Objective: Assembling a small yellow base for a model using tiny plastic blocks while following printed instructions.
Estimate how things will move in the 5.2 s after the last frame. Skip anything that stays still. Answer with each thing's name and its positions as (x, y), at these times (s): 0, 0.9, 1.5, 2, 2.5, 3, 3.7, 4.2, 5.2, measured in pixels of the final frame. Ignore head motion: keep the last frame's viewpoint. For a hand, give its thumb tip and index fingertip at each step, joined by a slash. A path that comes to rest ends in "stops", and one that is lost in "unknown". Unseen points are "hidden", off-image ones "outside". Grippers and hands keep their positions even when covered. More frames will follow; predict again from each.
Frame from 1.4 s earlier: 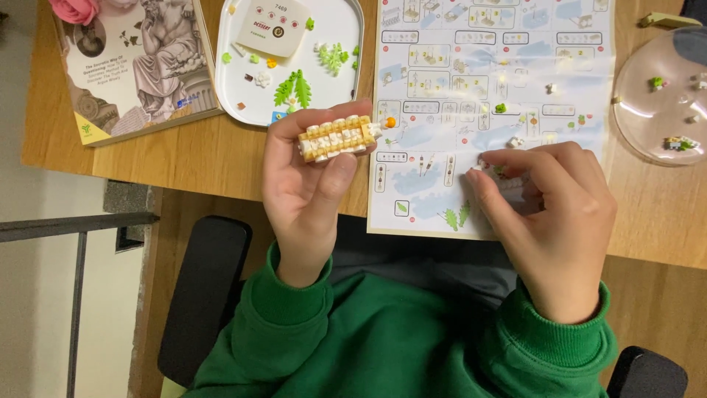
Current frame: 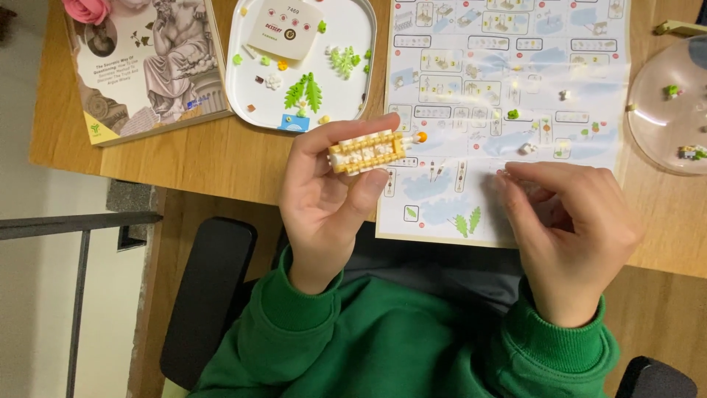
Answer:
left hand: (380, 172)/(362, 132) (376, 172)/(356, 132) (393, 180)/(365, 145) (393, 179)/(362, 142) (390, 176)/(357, 142) (387, 176)/(356, 142) (391, 181)/(360, 143) (381, 177)/(355, 138) (382, 175)/(356, 136)
right hand: (503, 170)/(514, 175) (523, 167)/(529, 159) (522, 167)/(522, 166) (523, 167)/(520, 165) (513, 167)/(514, 170) (509, 168)/(512, 172) (511, 168)/(513, 169) (507, 167)/(508, 169) (517, 166)/(514, 165)

